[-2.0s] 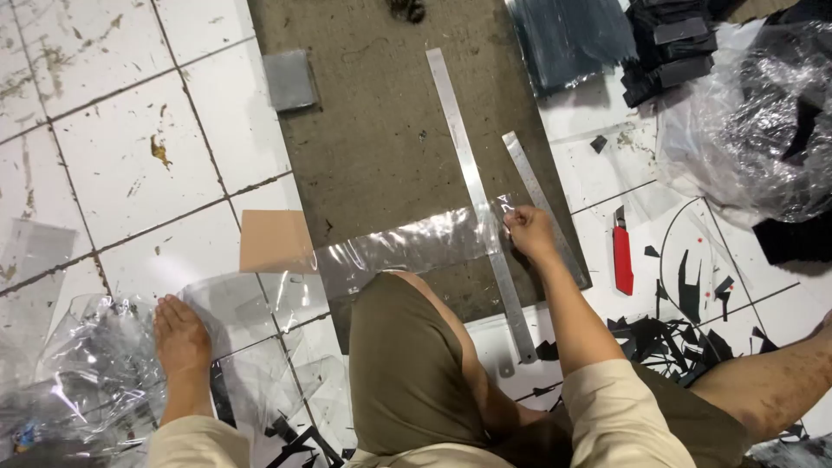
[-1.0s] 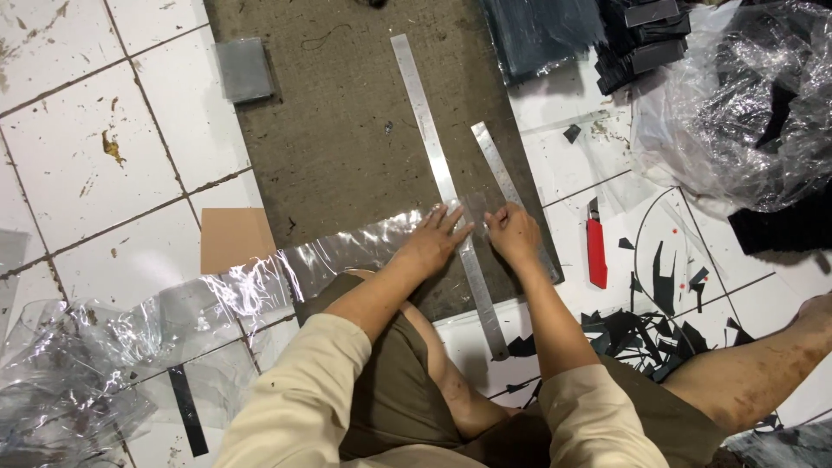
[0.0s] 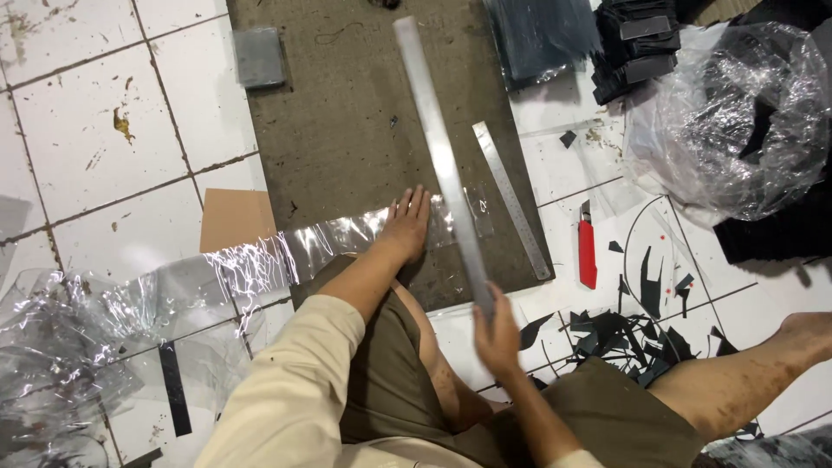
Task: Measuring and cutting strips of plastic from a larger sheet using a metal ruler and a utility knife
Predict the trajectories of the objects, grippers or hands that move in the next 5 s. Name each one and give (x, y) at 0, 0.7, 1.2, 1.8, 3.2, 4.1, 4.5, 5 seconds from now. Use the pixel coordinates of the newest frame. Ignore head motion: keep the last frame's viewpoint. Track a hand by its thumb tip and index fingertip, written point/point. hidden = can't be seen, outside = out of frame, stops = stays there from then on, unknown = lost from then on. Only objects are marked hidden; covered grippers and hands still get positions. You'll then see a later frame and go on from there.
long steel ruler: (447, 175) (430, 199) stops
short steel ruler: (511, 199) (511, 199) (514, 202) (549, 230) (544, 230) (538, 195) stops
left hand: (423, 237)/(426, 196) (448, 253)/(428, 190) (445, 273)/(432, 191) (446, 276)/(434, 194) stops
right hand: (471, 310)/(484, 285) (470, 302)/(487, 287) (515, 217)/(520, 212) (523, 234)/(543, 240) (519, 233)/(537, 238) (515, 197)/(532, 204) stops

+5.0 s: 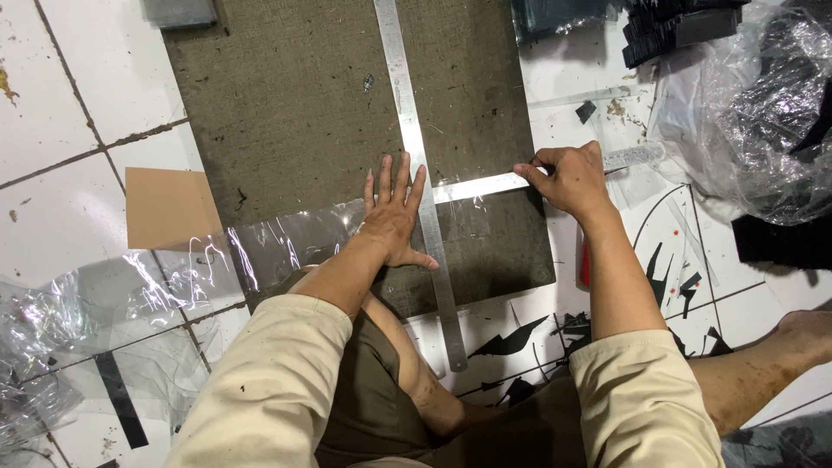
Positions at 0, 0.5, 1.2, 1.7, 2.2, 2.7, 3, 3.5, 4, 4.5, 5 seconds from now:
short steel ruler: (551, 174) (554, 182) (555, 214) (554, 214) (553, 213) (550, 168) (555, 167) (556, 169) (506, 188) stops
red utility knife: (585, 257) (585, 257) (585, 257) (585, 257) (585, 257) (585, 257) (585, 257) (585, 257) (601, 279) (577, 334) (413, 302)
left hand: (433, 266)/(421, 167) (435, 268)/(421, 166) (435, 263)/(421, 164) (435, 263)/(421, 164) (435, 263)/(420, 164) (435, 263)/(421, 163) (437, 262)/(423, 163) (436, 263)/(422, 163) (426, 245)/(419, 168) (428, 233)/(421, 169) (426, 232)/(420, 168)
right hand: (514, 170)/(534, 176) (519, 175)/(540, 182) (521, 207)/(541, 214) (523, 207)/(542, 215) (522, 207)/(541, 214) (516, 163)/(535, 167) (517, 163)/(536, 170) (518, 165)/(538, 171) (557, 220)/(589, 205) (549, 238)/(551, 224) (453, 231)/(447, 189)

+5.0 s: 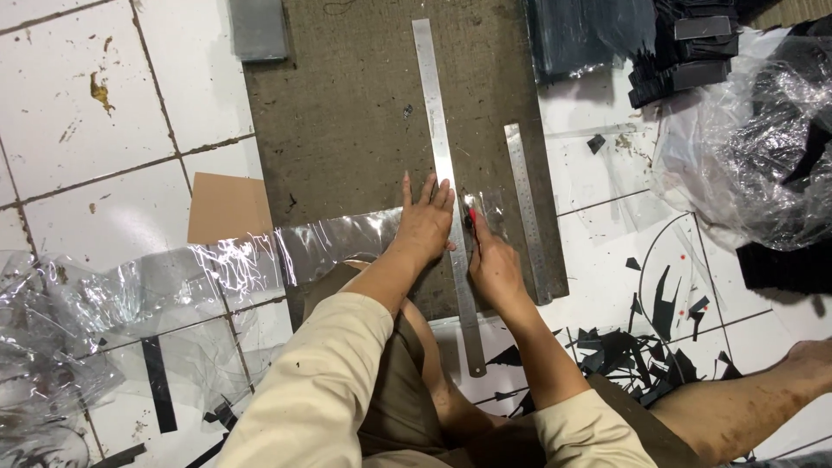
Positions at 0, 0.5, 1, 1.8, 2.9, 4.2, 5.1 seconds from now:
red utility knife: (474, 229) (473, 254) (492, 268) (480, 283) (481, 284) (551, 263) (582, 304)
small clear plastic piece: hidden hidden hidden (487, 217) (487, 217) (487, 217) (505, 249)
left hand: (452, 250)/(449, 193) (454, 248)/(449, 192) (454, 250)/(449, 194) (454, 248)/(449, 193) (453, 241)/(448, 186) (458, 240)/(455, 184) (482, 273)/(527, 256)
right hand: (478, 247)/(473, 211) (481, 283)/(476, 244) (492, 288)/(482, 253) (492, 313)/(484, 273) (496, 315)/(487, 277) (512, 246)/(525, 245) (520, 240)/(532, 234)

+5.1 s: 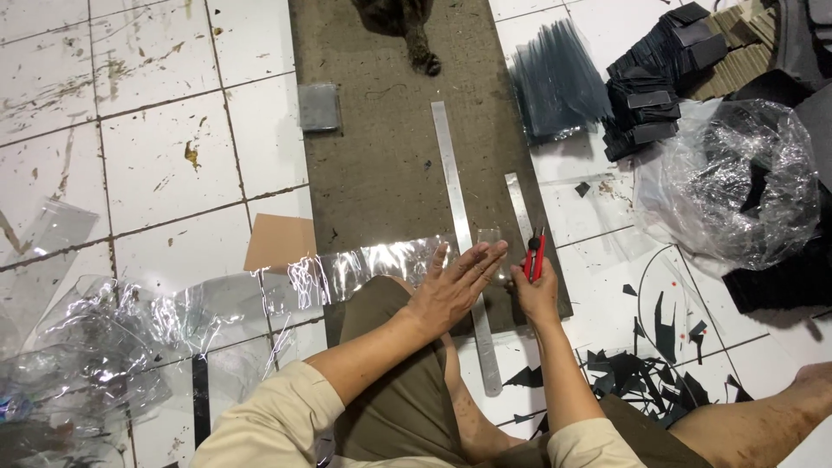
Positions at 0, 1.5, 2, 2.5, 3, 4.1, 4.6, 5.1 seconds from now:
red utility knife: (534, 257) (469, 239) (488, 228) (489, 222) (511, 232) (598, 310) stops
long clear plastic strip: (316, 281) (316, 281) (316, 281) (316, 281) (307, 277) (337, 269) (327, 276) (327, 276)
small clear plastic piece: (490, 250) (429, 239) (311, 100) stops
left hand: (474, 272)/(506, 252) (418, 245)/(405, 240) (294, 113)/(295, 111) (334, 115)/(291, 85) (386, 267)/(375, 222) (368, 272)/(374, 250) (317, 116)/(292, 109) (317, 115)/(297, 110)
right hand: (514, 267)/(523, 263) (446, 248)/(458, 243) (473, 240)/(481, 243) (474, 237)/(482, 237) (502, 240)/(508, 232) (485, 341)/(497, 316) (482, 348)/(500, 327) (484, 352)/(498, 330)

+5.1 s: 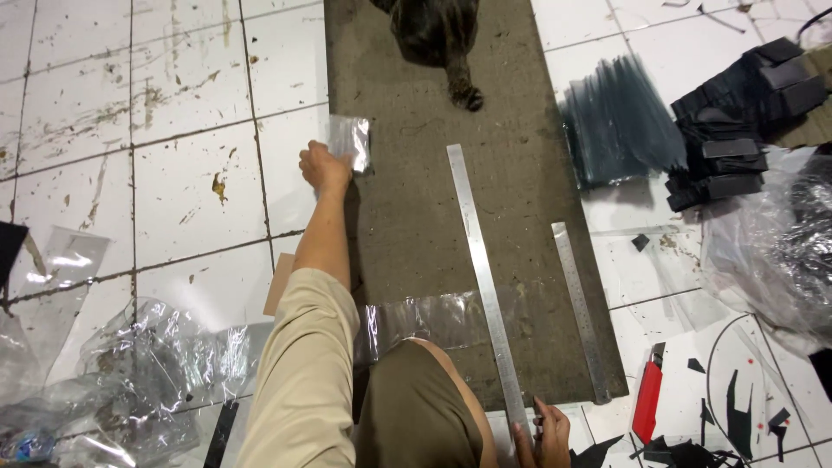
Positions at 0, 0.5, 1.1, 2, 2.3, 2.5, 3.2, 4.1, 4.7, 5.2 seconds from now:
long steel ruler: (486, 286) (509, 351) stops
small clear plastic piece: (347, 143) (380, 262) outside outside outside outside outside outside outside outside
left hand: (348, 158)/(328, 152) (394, 261)/(379, 249) outside outside outside outside outside (494, 466)/(492, 433) outside/(493, 449) (468, 416)/(457, 380)
right hand: (518, 428)/(535, 402) (548, 407)/(559, 375) outside outside outside outside outside/(510, 456) (527, 449)/(514, 452) (519, 434)/(494, 443) (543, 451)/(551, 406)

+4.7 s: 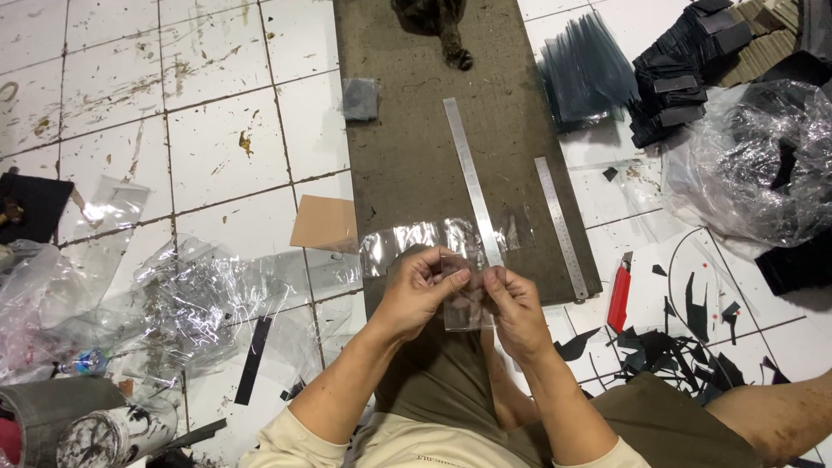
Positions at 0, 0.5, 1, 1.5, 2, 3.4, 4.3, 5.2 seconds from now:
small clear plastic piece: (469, 296) (458, 275) (472, 291) (456, 297) (463, 275) (477, 278) (470, 280) (470, 294)
left hand: (474, 275)/(470, 264) (453, 248)/(446, 236) (473, 325)/(468, 292) (462, 284)/(445, 256) (448, 281)/(437, 253) (463, 322)/(462, 321) (467, 303)/(448, 264) (457, 288)/(455, 278)
right hand: (492, 271)/(475, 284) (507, 270)/(512, 241) (479, 293)/(470, 297) (478, 294)/(473, 295) (476, 298)/(476, 291) (489, 296)/(490, 284) (480, 302)/(487, 288) (484, 301)/(483, 294)

